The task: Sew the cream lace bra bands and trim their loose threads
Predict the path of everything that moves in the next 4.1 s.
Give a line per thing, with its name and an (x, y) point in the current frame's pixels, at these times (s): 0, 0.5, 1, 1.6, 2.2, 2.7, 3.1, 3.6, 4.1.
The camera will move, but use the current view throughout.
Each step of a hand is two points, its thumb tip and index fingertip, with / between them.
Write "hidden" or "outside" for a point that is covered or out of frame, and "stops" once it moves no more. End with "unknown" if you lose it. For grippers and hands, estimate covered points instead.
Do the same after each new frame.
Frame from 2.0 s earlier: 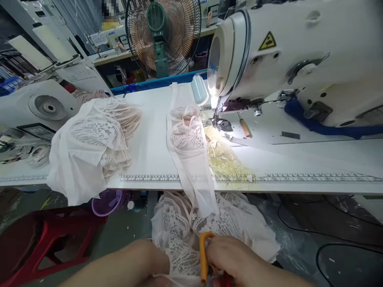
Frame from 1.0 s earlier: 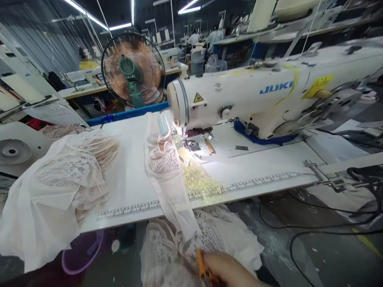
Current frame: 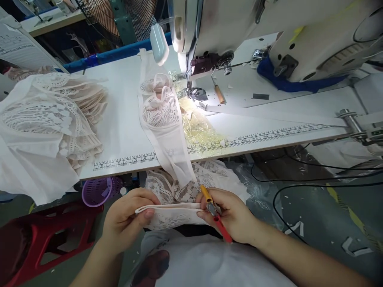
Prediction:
scissors with orange and red handles: (213, 210) (213, 217) (209, 218) (205, 215) (219, 218) (237, 219) (273, 204) (259, 194) (262, 195)
cream lace bra: (172, 215) (172, 216) (191, 222) (184, 224) (174, 231) (202, 227) (224, 230) (223, 232) (226, 227)
left hand: (150, 207)/(160, 212) (151, 210)/(157, 197) (190, 219)/(194, 222) (176, 215)/(176, 217) (145, 220)/(148, 224) (187, 199)/(188, 203) (208, 199)/(213, 205) (215, 200)/(216, 206) (216, 201)/(222, 218)
right hand: (199, 212)/(208, 215) (204, 217)/(208, 218) (203, 221)/(206, 221) (205, 218)/(209, 219) (206, 221)/(206, 220) (220, 231)/(228, 229) (237, 207)/(240, 198) (223, 198)/(229, 193) (226, 193)/(233, 190)

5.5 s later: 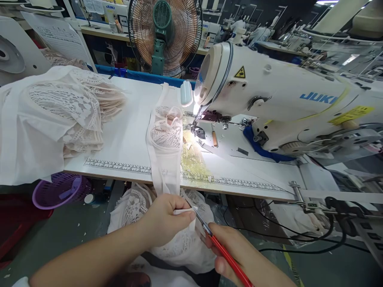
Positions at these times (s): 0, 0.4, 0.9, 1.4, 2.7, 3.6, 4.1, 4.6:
scissors with orange and red handles: (209, 233) (222, 235) (194, 239) (189, 241) (210, 243) (171, 260) (181, 257) (190, 253)
cream lace bra: (183, 243) (187, 243) (163, 234) (162, 236) (167, 250) (144, 249) (150, 245) (156, 241)
left hand: (199, 215)/(189, 225) (194, 210)/(179, 221) (163, 200)/(163, 204) (153, 206)/(155, 207) (132, 235)/(144, 239) outside unknown
right hand: (211, 263)/(217, 256) (205, 242)/(215, 236) (182, 232)/(189, 236) (187, 239)/(192, 246) (197, 241)/(211, 249) (182, 278)/(191, 267) unknown

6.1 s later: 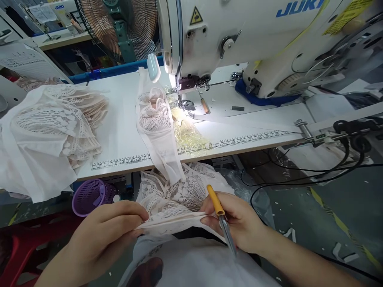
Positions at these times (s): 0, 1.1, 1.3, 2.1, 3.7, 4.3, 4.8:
scissors with orange and red handles: (221, 217) (209, 207) (207, 205) (212, 202) (205, 185) (200, 182) (238, 187)
cream lace bra: (175, 222) (156, 217) (164, 212) (190, 208) (164, 201) (163, 202) (177, 203)
left hand: (133, 225)/(148, 227) (139, 217)/(136, 219) (137, 210)/(133, 213) (175, 202)/(178, 206) (149, 192)/(146, 194) (148, 192)/(145, 195) (137, 200)/(141, 203)

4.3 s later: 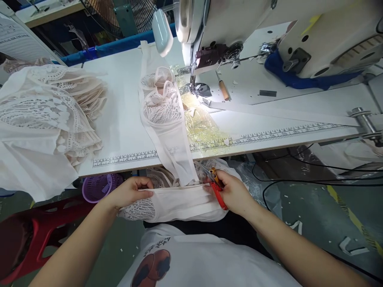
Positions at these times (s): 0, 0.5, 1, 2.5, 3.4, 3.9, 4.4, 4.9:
scissors with orange and red handles: (215, 183) (279, 205) (301, 222) (262, 202) (250, 191) (258, 199) (253, 199) (211, 206)
cream lace bra: (172, 204) (192, 218) (179, 261) (201, 211) (210, 197) (215, 203) (208, 207) (174, 208)
left hand: (155, 193)/(152, 195) (143, 211)/(148, 212) unknown
right hand: (205, 185)/(210, 186) (237, 199)/(247, 200) (257, 218)/(266, 217) (239, 202)/(243, 198) (236, 187)/(238, 185) (242, 194)/(244, 191) (244, 196)/(252, 201) (221, 203)/(217, 209)

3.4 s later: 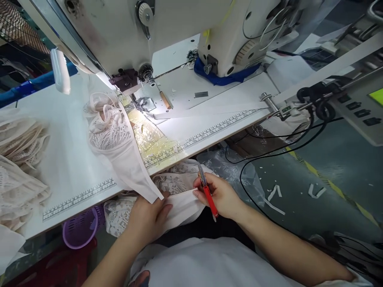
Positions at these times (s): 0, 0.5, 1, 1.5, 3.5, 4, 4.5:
scissors with orange and red handles: (206, 191) (212, 199) (211, 199) (182, 217) hidden (170, 198) (140, 250)
cream lace bra: (174, 211) (174, 217) (173, 221) (152, 229) (183, 214) stops
cream lace bra: (115, 143) (115, 143) (115, 143) (115, 143) (145, 196) (132, 201) (126, 261)
cream lace bra: hidden hidden hidden hidden (74, 106) (112, 147) (112, 147)
left hand: (166, 203)/(168, 198) (171, 203)/(172, 207) (160, 209)/(161, 204) (115, 248)/(124, 246) (124, 222)/(118, 202) unknown
right hand: (194, 192)/(197, 189) (198, 199)/(200, 195) (204, 198)/(210, 201) (190, 210)/(187, 218) unknown

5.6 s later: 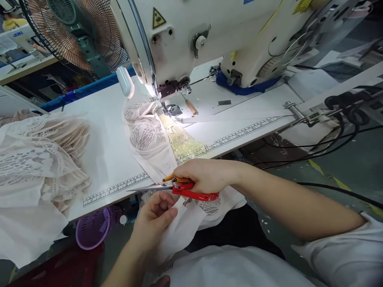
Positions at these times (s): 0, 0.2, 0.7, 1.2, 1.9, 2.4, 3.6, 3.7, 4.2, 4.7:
scissors with orange and red handles: (175, 187) (173, 187) (174, 191) (210, 192) (198, 230) (198, 227) (227, 204) (203, 220) (207, 213) (215, 220)
cream lace bra: (178, 227) (179, 226) (179, 228) (178, 225) (174, 237) (175, 236) (190, 218) (189, 234) (175, 239) (179, 243)
left hand: (176, 209)/(171, 207) (177, 206)/(172, 205) (177, 203)/(182, 204) (171, 204)/(174, 215) (168, 208)/(168, 224) (168, 208)/(168, 225) (179, 225)/(178, 230) (183, 226)/(184, 231) (139, 238)/(149, 233) (151, 249)/(150, 266)
right hand: (186, 193)/(191, 185) (186, 194)/(191, 187) (187, 197)/(189, 190) (196, 215)/(198, 200) (195, 250)/(201, 240) (189, 245)/(207, 236) (210, 205)/(217, 206) (201, 223)/(211, 222) (204, 220)/(217, 214) (213, 221)/(227, 218)

